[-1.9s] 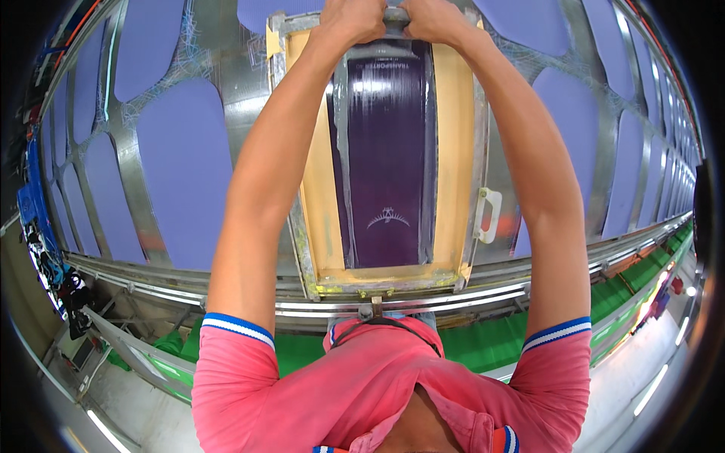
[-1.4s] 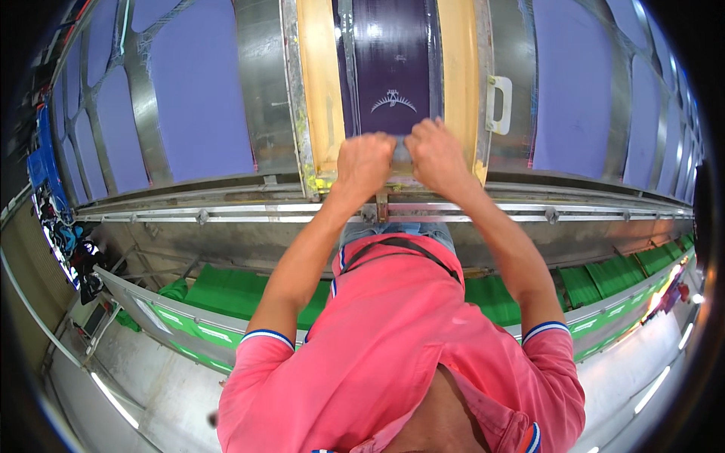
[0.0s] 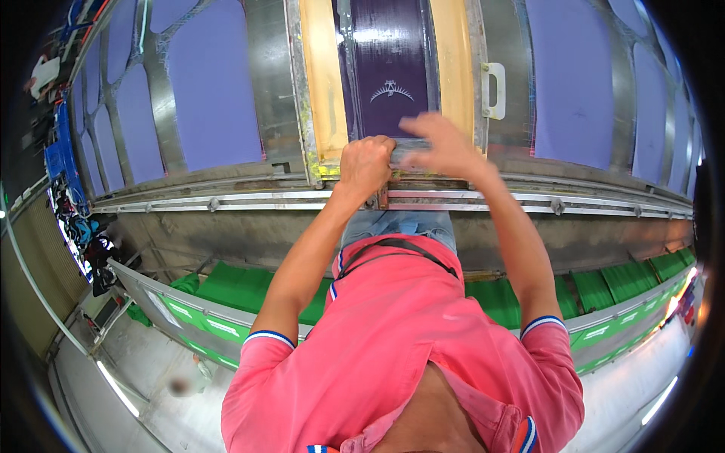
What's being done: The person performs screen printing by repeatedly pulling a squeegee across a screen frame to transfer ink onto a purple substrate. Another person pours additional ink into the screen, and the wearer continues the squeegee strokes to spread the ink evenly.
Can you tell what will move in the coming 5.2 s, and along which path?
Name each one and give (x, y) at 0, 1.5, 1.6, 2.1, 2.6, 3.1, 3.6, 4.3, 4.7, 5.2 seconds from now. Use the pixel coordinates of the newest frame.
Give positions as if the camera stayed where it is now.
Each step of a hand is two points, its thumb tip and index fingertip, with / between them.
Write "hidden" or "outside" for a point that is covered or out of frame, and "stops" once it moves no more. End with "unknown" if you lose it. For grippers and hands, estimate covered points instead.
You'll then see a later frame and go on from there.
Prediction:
screen printing frame with purple stencil and yellow border: (385, 41) (249, 64) (246, 67) (222, 77) (222, 77) (222, 77) (222, 77) (222, 77) (190, 82) (160, 108)
gray metal squeegee: (401, 154) (237, 161) (235, 136) outside (227, 97) (226, 81) (233, 115) (245, 162) (224, 168) (152, 146)
left hand: (382, 157)/(391, 147) (233, 168)/(233, 164) (228, 146)/(230, 133) (212, 1)/outside (218, 104)/(222, 101) (215, 89)/(222, 84) (208, 13)/(212, 11) (232, 168)/(238, 158) (215, 172)/(218, 162) (146, 151)/(149, 141)
right hand: (412, 146)/(416, 119) (318, 61)/(331, 63) (312, 58)/(328, 53) outside (238, 94)/(237, 92) (238, 79)/(240, 76) outside (285, 74)/(305, 61) (267, 50)/(281, 62) (204, 96)/(215, 103)

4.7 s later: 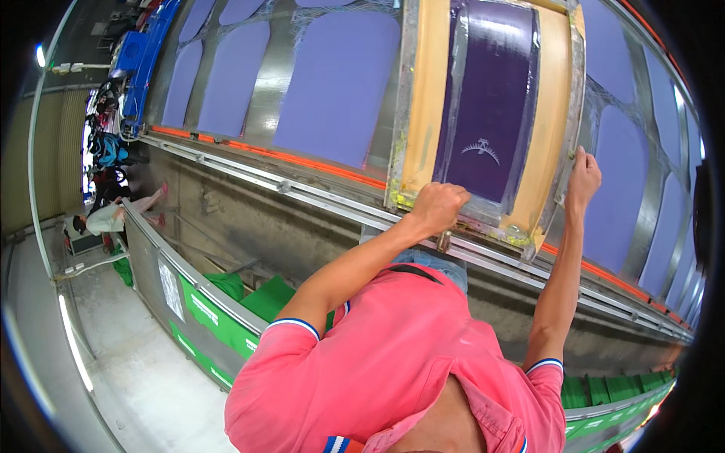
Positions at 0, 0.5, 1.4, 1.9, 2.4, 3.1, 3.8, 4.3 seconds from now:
screen printing frame with purple stencil and yellow border: (491, 100) (374, 81) (369, 84) (363, 76) stops
gray metal squeegee: (471, 208) (354, 115) (352, 154) (375, 69) (396, 12) (352, 136) (385, 43) (346, 170)
left hand: (453, 205)/(463, 198) (334, 115)/(349, 106) (334, 155)/(342, 150) (361, 72)/(371, 65) (381, 3)/(382, 3) (337, 131)/(349, 129) (368, 38)/(375, 35) (331, 169)/(342, 163)
right hand: (580, 147)/(575, 160) (459, 116)/(459, 129) (453, 115)/(456, 122) (446, 103)/(458, 106) (407, 9)/(412, 10) (366, 138)/(366, 134) (400, 41)/(402, 41) (357, 151)/(371, 133)

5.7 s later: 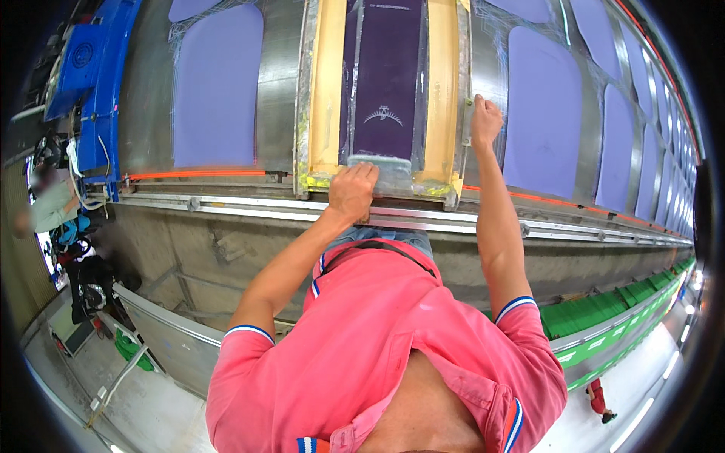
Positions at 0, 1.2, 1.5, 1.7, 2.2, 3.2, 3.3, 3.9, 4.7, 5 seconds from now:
screen printing frame with purple stencil and yellow border: (386, 68) (386, 64) (386, 64) (386, 64) (386, 64) (371, 53) (360, 49) (241, 71) (227, 80) (227, 80)
gray metal squeegee: (379, 174) (388, 123) (386, 147) (394, 40) (397, 13) (370, 175) (359, 173) (220, 170) (247, 12) (232, 62)
left hand: (369, 182)/(376, 171) (368, 126)/(378, 123) (364, 149)/(376, 143) (377, 39)/(387, 35) (377, 8)/(383, 6) (343, 178)/(356, 165) (333, 177)/(346, 164) (206, 175)/(215, 165) (231, 18)/(238, 14) outside
right hand: (479, 97)/(478, 108) (409, 124)/(405, 122) (405, 149)/(401, 145) (414, 42)/(410, 40) (414, 12)/(416, 12) (477, 76)/(476, 87) (469, 74)/(468, 85) (311, 77)/(318, 88) (237, 5)/outside outside

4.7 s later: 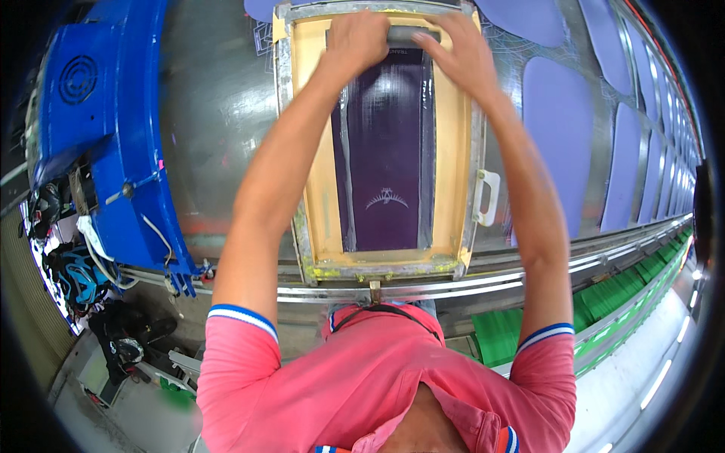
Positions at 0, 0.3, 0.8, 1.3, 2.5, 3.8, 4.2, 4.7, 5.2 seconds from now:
screen printing frame with purple stencil and yellow border: (383, 138) (383, 138) (383, 138) (383, 138) (382, 117) (386, 139) (374, 122) (87, 276) (95, 326)
gray metal squeegee: (397, 37) (396, 114) (387, 248) (386, 38) (391, 251) (381, 166) (188, 322) (129, 364) (129, 374)
left hand: (370, 40)/(377, 35) (366, 7)/(367, 5) (371, 248)/(379, 240) (354, 42)/(357, 37) (368, 262)/(381, 249) (373, 175)/(371, 153) (195, 343)/(204, 307) (136, 374)/(129, 357) (131, 380)/(130, 376)
right hand: (427, 37)/(433, 25) (412, 14)/(414, 11) (405, 245)/(401, 240) (400, 43)/(402, 40) (486, 154)/(486, 157) (491, 174)/(491, 175) (480, 206)/(474, 180) (141, 311)/(132, 290) (94, 305)/(93, 301)

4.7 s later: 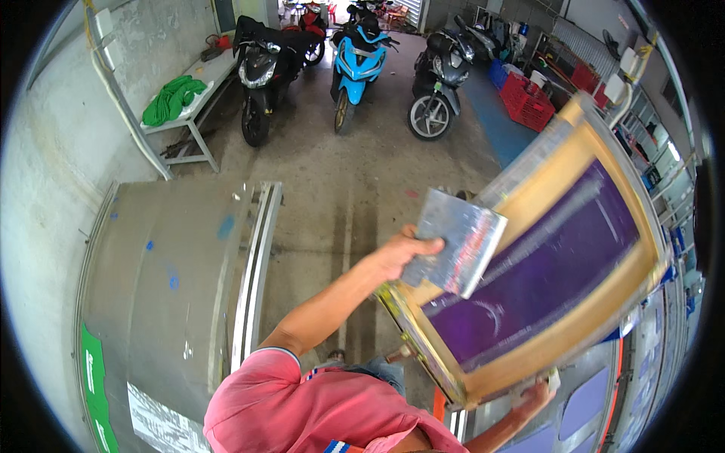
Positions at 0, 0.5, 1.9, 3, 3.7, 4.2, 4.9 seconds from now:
screen printing frame with purple stencil and yellow border: (542, 270) (389, 95) (558, 138) (636, 270) (613, 379) (568, 387) (568, 390)
gray metal squeegee: (455, 242) (313, 95) (523, 109) (629, 236) (628, 376) (591, 397) (595, 375)
left hand: (441, 242)/(445, 233) (308, 95)/(306, 93) (523, 102)/(525, 110) (632, 230)/(633, 239) (632, 373)/(628, 378) (594, 399)/(588, 401) (599, 376)/(596, 378)
right hand: (539, 378)/(543, 366) (436, 144)/(436, 142) (562, 164)/(568, 168) (620, 273)/(622, 281) (606, 353)/(602, 356) (577, 350)/(572, 349) (571, 356)/(565, 356)

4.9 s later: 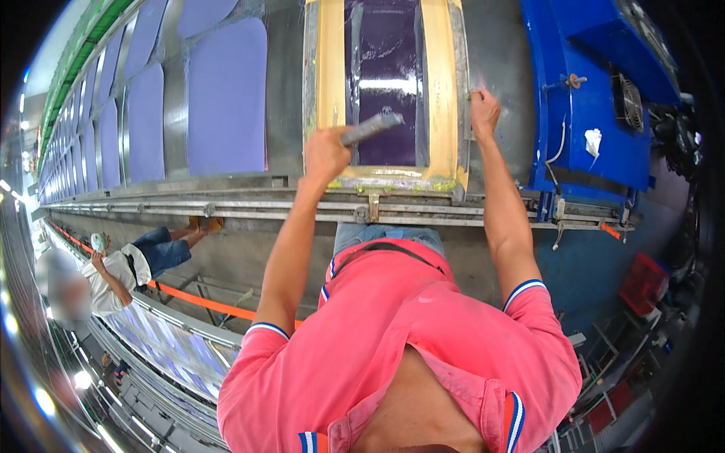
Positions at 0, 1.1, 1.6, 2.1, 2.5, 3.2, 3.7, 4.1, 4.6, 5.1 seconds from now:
gray metal squeegee: (365, 129) (390, 54) (385, 112) (383, 12) (384, 62) (383, 170) (372, 145) outside (354, 78) (357, 187)
left hand: (345, 146)/(352, 130) (370, 59)/(374, 55) (367, 109)/(377, 105) (364, 15)/(369, 12) outside (365, 170)/(377, 159) (351, 148)/(363, 138) outside (333, 79)/(350, 72) (338, 196)/(356, 182)
right hand: (473, 90)/(473, 90) (405, 58)/(404, 56) (405, 113)/(400, 110) (401, 14)/(399, 13) outside (399, 168)/(397, 163) (391, 149)/(387, 142) outside (373, 83)/(370, 79) (366, 203)/(358, 188)

